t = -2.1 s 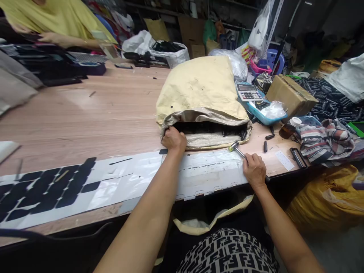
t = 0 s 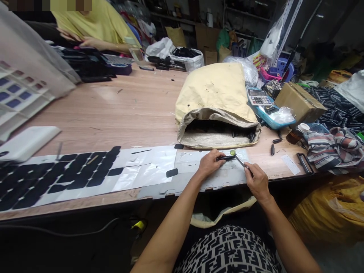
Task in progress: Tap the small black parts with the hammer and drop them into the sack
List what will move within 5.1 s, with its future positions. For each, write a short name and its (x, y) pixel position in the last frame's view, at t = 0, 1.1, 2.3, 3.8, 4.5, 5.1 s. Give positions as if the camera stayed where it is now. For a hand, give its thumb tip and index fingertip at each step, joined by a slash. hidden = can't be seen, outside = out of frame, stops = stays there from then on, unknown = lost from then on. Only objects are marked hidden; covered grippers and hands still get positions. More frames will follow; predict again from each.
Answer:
small hammer with yellow-green tips: (242, 163) (248, 157) (248, 158) stops
left hand: (224, 161)/(226, 157) (214, 202)/(213, 199) unknown
right hand: (247, 168)/(244, 162) (252, 162)/(251, 158) (252, 163)/(251, 160) (253, 162)/(251, 158) (252, 163)/(251, 159) (252, 165)/(251, 162)

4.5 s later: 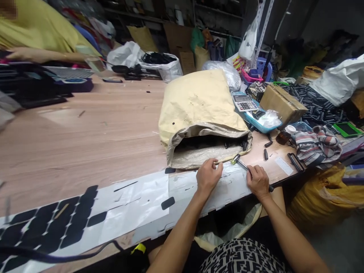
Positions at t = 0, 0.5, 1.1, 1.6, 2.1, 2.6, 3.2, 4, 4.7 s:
small hammer with yellow-green tips: (244, 167) (245, 169) (245, 167) (249, 172) (238, 185) (239, 186) (250, 166) stops
small black part: hidden (221, 148) (227, 176) (226, 176) (225, 175) (225, 176) (226, 172) (231, 216) hidden
left hand: (220, 163)/(218, 163) (224, 150)/(222, 151) (224, 180)/(225, 176) (223, 179)/(224, 175) (224, 178)/(224, 175) (224, 179)/(224, 176) (223, 175)/(224, 175) (228, 219)/(230, 217) (226, 152)/(226, 146)
right hand: (250, 171)/(248, 167) (250, 173)/(248, 170) (250, 172)/(250, 166) (255, 179)/(254, 178) (245, 195)/(238, 183) (248, 194)/(241, 183) (255, 172)/(254, 167) stops

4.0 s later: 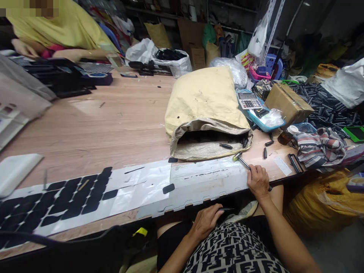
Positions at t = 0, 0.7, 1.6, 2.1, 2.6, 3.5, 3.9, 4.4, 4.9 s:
small hammer with yellow-green tips: (246, 165) (246, 165) (246, 167) (232, 179) (238, 177) (246, 162) stops
small black part: (226, 146) (226, 147) (222, 170) (220, 170) (221, 170) (223, 172) hidden hidden hidden
left hand: (221, 211)/(224, 210) (225, 148)/(226, 143) (220, 172)/(220, 169) (220, 172)/(221, 170) (220, 172)/(221, 170) (220, 174)/(222, 175) (225, 210)/(227, 205) (228, 147)/(227, 145) (225, 145)/(224, 145)
right hand: (251, 171)/(250, 166) (251, 172)/(250, 167) (251, 174)/(248, 166) (240, 187)/(234, 178) (245, 183)/(239, 175) (251, 169)/(249, 163) stops

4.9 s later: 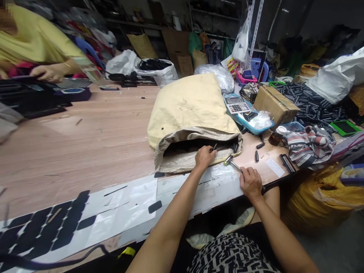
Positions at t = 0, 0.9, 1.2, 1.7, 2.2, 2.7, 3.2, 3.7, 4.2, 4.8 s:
small hammer with yellow-green tips: (238, 168) (234, 176) (224, 186) (227, 185) (237, 167) (237, 167) (237, 167) (237, 167) (237, 168) (233, 180)
small black part: (214, 147) (212, 178) (212, 177) (212, 178) (212, 176) (220, 206) hidden hidden hidden hidden
left hand: (215, 152)/(214, 152) (213, 180)/(212, 178) (212, 180)/(212, 179) (212, 180)/(212, 178) (212, 178)/(213, 177) (218, 202)/(219, 200) (204, 157)/(203, 160) (202, 145)/(198, 148) (212, 184)/(209, 184) (213, 182)/(213, 179)
right hand: (243, 174)/(241, 168) (240, 182)/(235, 174) (231, 192)/(225, 185) (235, 190)/(230, 183) (242, 172)/(239, 166) (242, 173)/(240, 167) (242, 173)/(240, 167) (241, 174)/(240, 168) (241, 173)/(240, 167) (238, 184)/(233, 177)

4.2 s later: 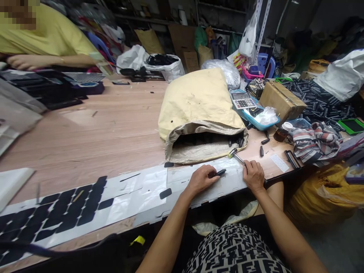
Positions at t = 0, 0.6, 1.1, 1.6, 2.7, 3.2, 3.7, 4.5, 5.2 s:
small hammer with yellow-green tips: (242, 162) (238, 172) (233, 178) (243, 163) (242, 163) (241, 163) (241, 163) (240, 164) (231, 173)
small black part: (218, 173) (218, 171) (216, 171) (217, 171) (223, 193) hidden hidden hidden hidden
left hand: (218, 176)/(215, 175) (219, 174)/(219, 171) (219, 173)/(219, 171) (218, 173)/(218, 171) (229, 192)/(228, 187) (232, 143)/(228, 145) (218, 167)/(217, 165) (217, 170)/(217, 167) (217, 168)/(216, 168)
right hand: (246, 167)/(244, 161) (243, 176)/(238, 170) (239, 183)/(234, 177) (248, 168)/(245, 163) (245, 167)/(244, 162) (245, 168)/(244, 164) (245, 167)/(244, 163) (244, 169)/(241, 163) (237, 178)/(232, 173)

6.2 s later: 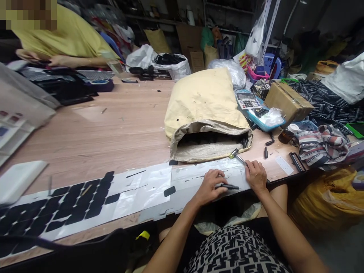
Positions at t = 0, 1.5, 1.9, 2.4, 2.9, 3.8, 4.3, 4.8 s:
small hammer with yellow-green tips: (243, 162) (243, 162) (242, 164) (234, 174) (243, 163) stops
small black part: hidden (224, 166) (223, 165) (222, 165) (222, 165) (231, 202) hidden hidden
left hand: (226, 187)/(227, 184) (221, 169)/(222, 167) (221, 169)/(222, 166) (221, 169)/(222, 166) (221, 169)/(222, 166) (229, 202)/(229, 199) (219, 148)/(217, 146) (219, 151)/(219, 148)
right hand: (248, 166)/(246, 161) (247, 167)/(247, 163) (247, 170)/(243, 164) (240, 179)/(236, 173) (248, 169)/(244, 164) stops

